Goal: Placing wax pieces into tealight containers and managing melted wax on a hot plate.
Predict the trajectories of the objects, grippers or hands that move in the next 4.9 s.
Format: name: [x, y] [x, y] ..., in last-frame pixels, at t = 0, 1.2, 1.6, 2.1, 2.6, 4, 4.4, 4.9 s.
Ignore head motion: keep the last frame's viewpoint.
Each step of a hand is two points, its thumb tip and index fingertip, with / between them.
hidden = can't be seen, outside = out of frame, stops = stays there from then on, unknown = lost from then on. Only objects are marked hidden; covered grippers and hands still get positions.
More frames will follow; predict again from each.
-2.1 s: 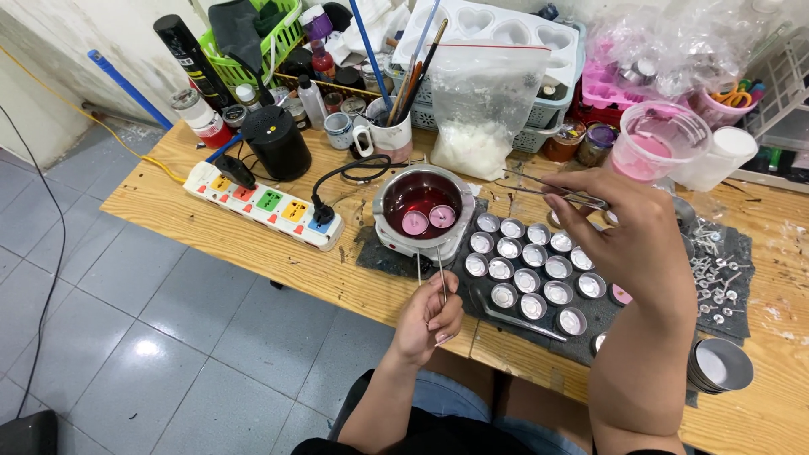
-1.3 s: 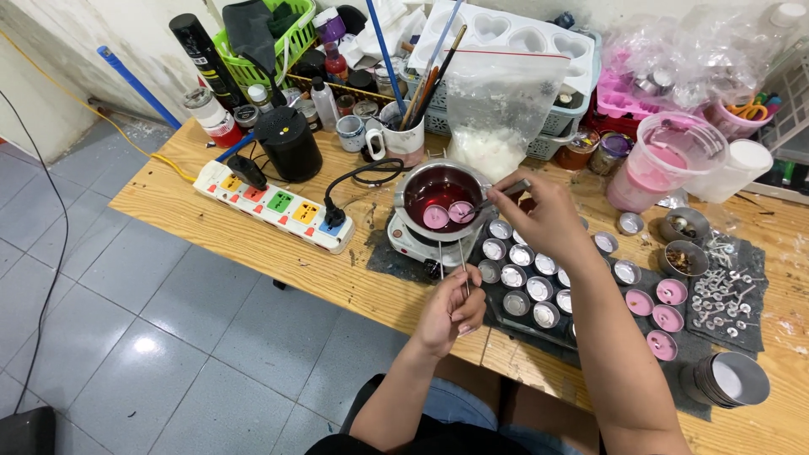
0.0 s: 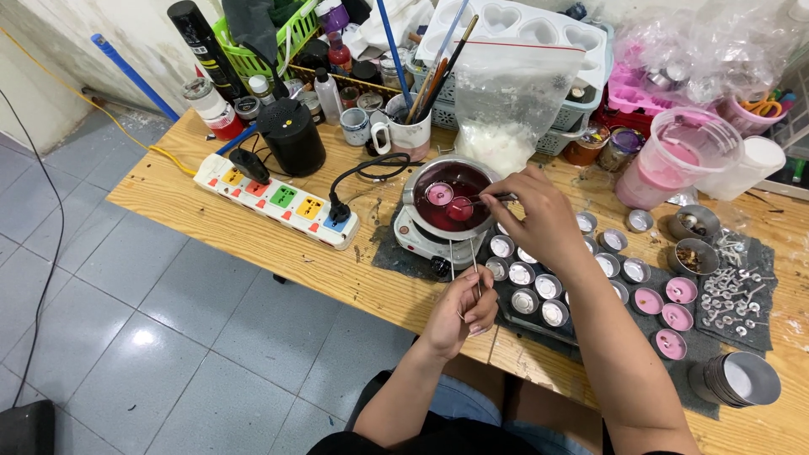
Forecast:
metal tweezers: [490, 200] [493, 205] [469, 204] [474, 197] [473, 197] [490, 197] [509, 197] [499, 207]
aluminium tealight cup: [439, 195] [439, 195] [431, 211] [426, 208] [428, 214] [434, 221] stops
right hand: [484, 203]/[488, 197] [486, 208]/[489, 193] [458, 212]/[461, 198] [465, 203]/[470, 186] [466, 200]/[469, 187] [486, 207]/[485, 194] [502, 202]/[505, 190] [489, 216]/[493, 201]

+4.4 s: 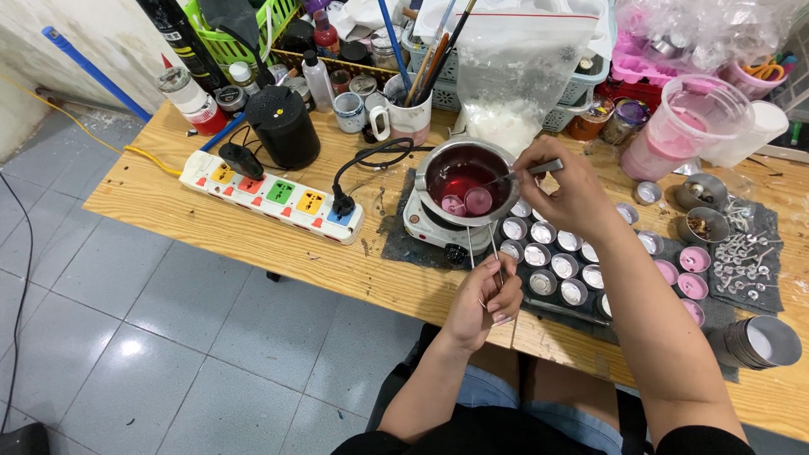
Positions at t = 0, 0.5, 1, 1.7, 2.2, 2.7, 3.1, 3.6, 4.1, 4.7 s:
metal tweezers: [525, 173] [514, 185] [507, 171] [514, 162] [515, 160] [489, 170] [494, 166] [493, 164] [504, 163] [494, 164]
left hand: [493, 262]/[508, 275] [493, 262]/[510, 275] [493, 261]/[510, 275] [494, 262]/[509, 275] [495, 260]/[512, 274] [495, 261]/[512, 275] [494, 261]/[511, 276] [495, 263]/[511, 275] [455, 252]/[475, 255] [422, 222]/[410, 221]
right hand: [517, 178]/[521, 166] [504, 194]/[508, 178] [495, 180]/[499, 168] [506, 165]/[512, 153] [509, 164]/[508, 155] [482, 176]/[486, 162] [486, 168]/[492, 154] [485, 166]/[491, 153] [501, 164]/[508, 150] [487, 171]/[489, 157]

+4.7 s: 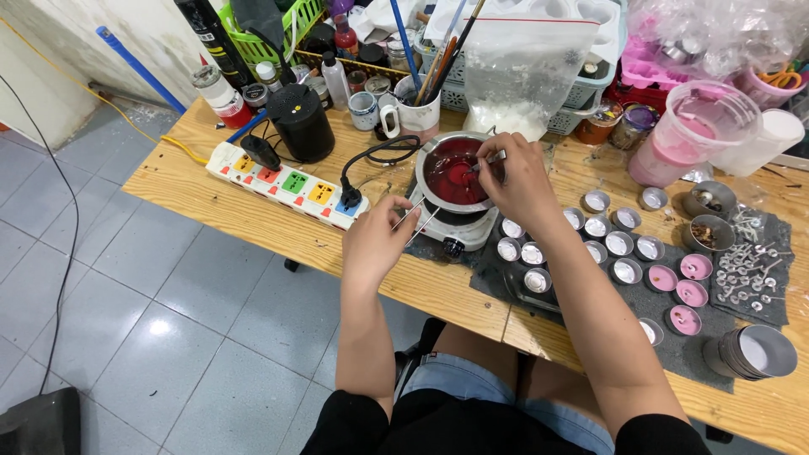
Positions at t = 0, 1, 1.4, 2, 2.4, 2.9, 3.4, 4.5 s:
metal tweezers: [489, 161] [513, 149] [499, 161] [511, 161] [521, 188] [520, 220] [519, 230] [526, 235]
aluminium tealight cup: [472, 184] [472, 184] [472, 184] [483, 182] [479, 180] [485, 193] [486, 202] [494, 209]
pink wax disc: [460, 174] [474, 164] [455, 186] stops
left hand: [418, 212]/[408, 212] [424, 221]/[410, 221] [430, 228]/[409, 217] [429, 231]/[409, 220] [428, 232]/[408, 219] [429, 231]/[411, 220] [430, 231]/[410, 219] [430, 250]/[414, 236]
right hand: [482, 167]/[485, 153] [513, 147]/[519, 137] [492, 161]/[501, 150] [505, 166]/[508, 152] [515, 190]/[516, 181] [535, 242]/[519, 236] [532, 245]/[518, 251] [536, 250]/[525, 252]

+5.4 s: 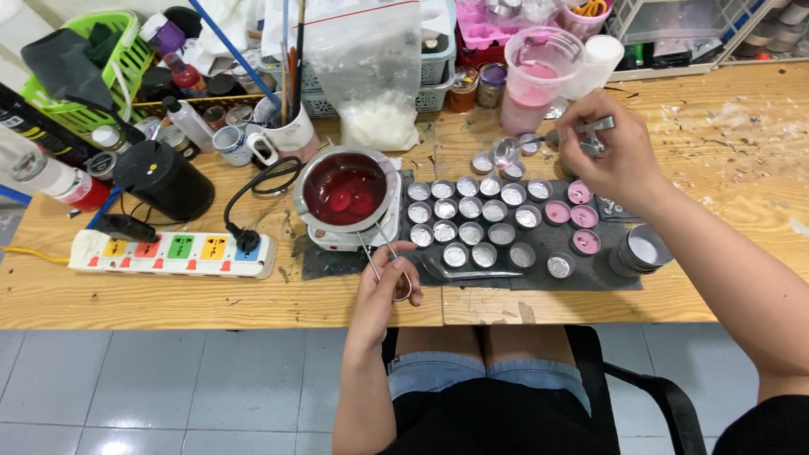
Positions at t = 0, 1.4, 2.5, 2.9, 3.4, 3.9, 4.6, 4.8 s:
metal tweezers: [566, 133] [405, 218] [624, 159] [578, 227] [621, 253] [606, 248] [600, 259] [578, 240]
aluminium tealight cup: [506, 150] [377, 204] [545, 165] stops
left hand: [400, 259]/[414, 247] [405, 259]/[422, 258] [409, 261]/[428, 264] [413, 262]/[430, 264] [410, 262]/[428, 265] [413, 263]/[431, 266] [377, 259]/[421, 267] [406, 258]/[432, 267]
right hand: [562, 134]/[567, 122] [418, 233]/[410, 240] [598, 161]/[601, 159] [558, 220]/[567, 224] [603, 241]/[614, 249] [589, 239]/[596, 233] [584, 250]/[587, 250] [564, 234]/[570, 226]

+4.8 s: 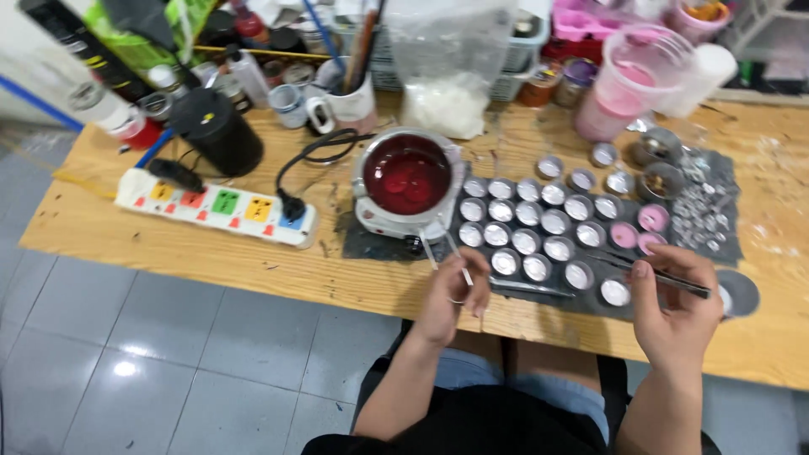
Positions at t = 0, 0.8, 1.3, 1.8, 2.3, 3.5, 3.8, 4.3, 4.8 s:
metal tweezers: [655, 274] [419, 163] [409, 153] [430, 126] [433, 139] [429, 136] [404, 149] [410, 131] [425, 147]
pink wax disc: [396, 182] [396, 182] [398, 180] [411, 157] [421, 170] [416, 169] hidden hidden hidden
right hand: [641, 264]/[648, 257] [410, 176]/[411, 157] [399, 165]/[401, 148] [418, 132]/[427, 114] [422, 149]/[425, 132] [416, 149]/[419, 130] [393, 158]/[396, 141] [400, 140]/[403, 123] [416, 164]/[414, 145]

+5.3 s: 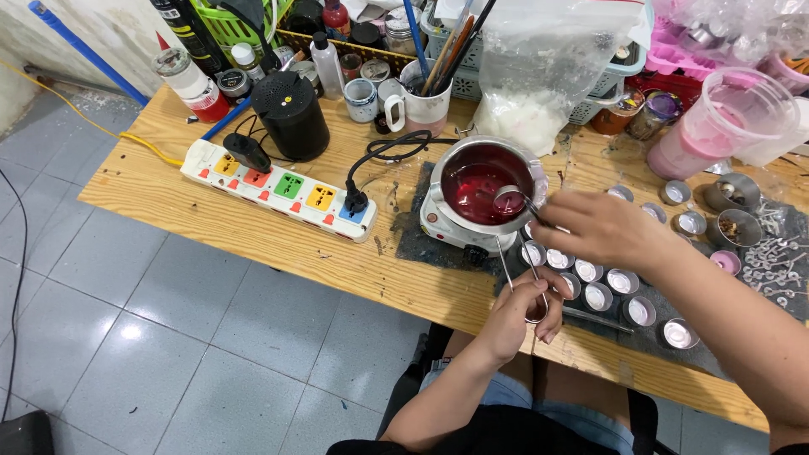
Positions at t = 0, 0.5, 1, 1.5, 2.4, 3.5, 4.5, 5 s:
metal tweezers: [538, 215] [548, 205] [535, 176] [546, 170] [558, 163] [559, 174] [533, 155] [547, 175]
left hand: [539, 281]/[564, 296] [539, 281]/[562, 296] [539, 280]/[564, 295] [540, 279]/[563, 295] [540, 276]/[563, 294] [523, 252]/[542, 268] [501, 259]/[498, 259] [459, 243]/[435, 245]
right hand: [558, 239]/[539, 226] [542, 222]/[542, 212] [523, 189]/[525, 171] [536, 178]/[541, 164] [542, 171]/[556, 153] [546, 181]/[559, 163] [522, 160]/[529, 145] [538, 181]/[542, 165]

